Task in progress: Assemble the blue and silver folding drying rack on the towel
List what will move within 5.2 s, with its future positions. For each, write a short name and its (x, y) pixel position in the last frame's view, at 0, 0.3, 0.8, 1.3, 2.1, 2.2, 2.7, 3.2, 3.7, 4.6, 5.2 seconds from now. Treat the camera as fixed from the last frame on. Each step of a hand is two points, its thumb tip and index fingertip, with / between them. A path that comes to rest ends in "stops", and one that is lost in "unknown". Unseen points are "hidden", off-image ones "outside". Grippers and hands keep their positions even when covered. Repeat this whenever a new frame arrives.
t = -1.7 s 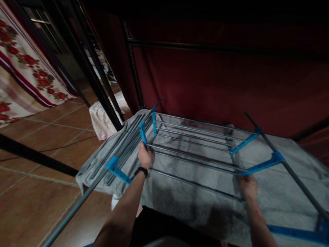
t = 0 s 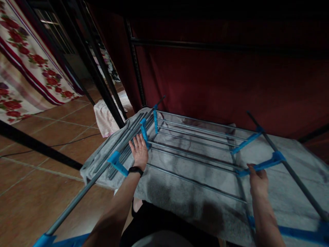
silver metal rod: (192, 180) (192, 180) (192, 180) (192, 180) (191, 182) (190, 182) (187, 178) (186, 177) (184, 175) (181, 171) (183, 173)
left hand: (143, 147)/(140, 136) (144, 148)/(140, 136) (144, 150)/(141, 139) (159, 168)/(169, 160) (170, 178)/(175, 175) (170, 177)/(175, 175) (166, 175)/(172, 172) (166, 174)/(171, 172) (164, 173)/(170, 170) (172, 170)/(176, 169) (178, 174)/(180, 171)

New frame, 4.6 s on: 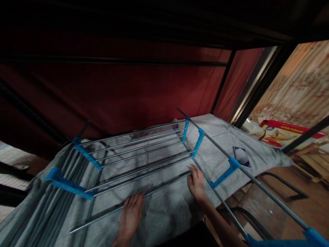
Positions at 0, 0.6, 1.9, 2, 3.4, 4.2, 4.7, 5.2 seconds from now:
blue and silver drying rack frame: (149, 168) (149, 168) (149, 168) (149, 168) (151, 163) (151, 162) (151, 160) (147, 169)
silver metal rod: (148, 193) (150, 195) (150, 191) (151, 191) (147, 176) (148, 174) (147, 171) (149, 169)
left hand: (140, 201)/(145, 195) (147, 199)/(149, 194) (153, 193)/(156, 188) (153, 192)/(156, 186) (160, 168)/(161, 165) (160, 167)/(161, 163) (158, 164)/(160, 159) (160, 166)/(162, 162)
right hand: (191, 177)/(189, 169) (197, 170)/(196, 169) (198, 171)/(197, 168) (198, 170)/(198, 166) (200, 148)/(199, 141) stops

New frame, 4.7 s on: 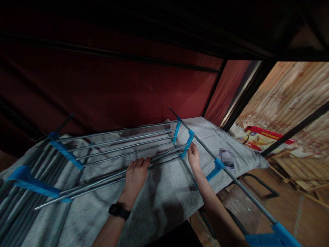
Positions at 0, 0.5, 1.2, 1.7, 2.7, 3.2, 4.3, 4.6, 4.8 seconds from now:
blue and silver drying rack frame: (139, 160) (134, 169) (134, 169) (134, 169) (134, 169) (134, 169) (133, 172) stops
silver metal rod: (134, 171) (135, 170) (136, 193) (141, 193) (139, 194) (142, 196) (144, 195) stops
left hand: (146, 164)/(149, 159) (148, 166)/(150, 162) (145, 194)/(152, 188) (147, 196)/(154, 188) (120, 209)/(122, 199) (107, 210)/(105, 198) (67, 196)/(65, 191) stops
right hand: (188, 150)/(189, 142) (187, 151)/(190, 143) (188, 157)/(190, 150) (186, 167)/(186, 162) (175, 181)/(171, 176) (172, 190)/(169, 185) (160, 165)/(158, 161) stops

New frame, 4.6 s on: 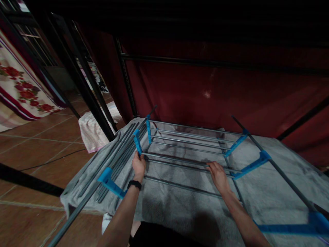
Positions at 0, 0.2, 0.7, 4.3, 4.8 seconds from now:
blue and silver drying rack frame: (185, 163) (185, 163) (185, 163) (197, 159) (194, 161)
silver metal rod: (187, 188) (187, 188) (187, 188) (192, 158) (191, 150)
left hand: (142, 156)/(142, 152) (142, 156)/(142, 151) (142, 160)/(142, 155) (157, 153)/(156, 155) (183, 147)/(181, 150)
right hand: (208, 168)/(205, 166) (208, 167)/(205, 166) (204, 178)/(199, 172) (220, 166)/(216, 155) (256, 163)/(258, 155)

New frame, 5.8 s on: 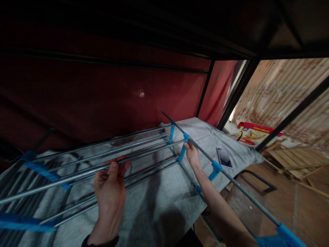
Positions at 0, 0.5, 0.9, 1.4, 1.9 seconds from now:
blue and silver drying rack frame: (139, 176) (139, 177) (131, 181) (120, 192) (120, 192)
silver metal rod: (125, 161) (124, 161) (115, 167) (119, 165) (119, 168)
left hand: (118, 160)/(115, 163) (119, 161)/(114, 164) (116, 164)/(115, 168) (112, 167)/(117, 167) (114, 174)/(114, 177)
right hand: (184, 142)/(183, 137) (184, 142)/(183, 137) (185, 144)/(184, 140) (172, 167)/(172, 157) (132, 172)/(119, 164)

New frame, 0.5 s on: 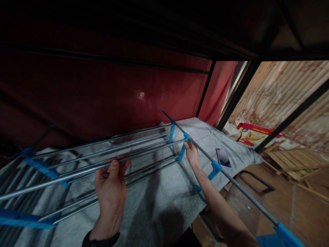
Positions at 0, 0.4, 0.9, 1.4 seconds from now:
blue and silver drying rack frame: (139, 175) (131, 179) (120, 189) (120, 189)
silver metal rod: (124, 159) (115, 165) (120, 163) (119, 165)
left hand: (120, 159)/(115, 162) (117, 161)/(116, 166) (113, 165)/(118, 165) (114, 172)/(114, 175)
right hand: (184, 142)/(183, 136) (185, 143)/(184, 140) (172, 166)/(173, 156) (132, 170)/(119, 161)

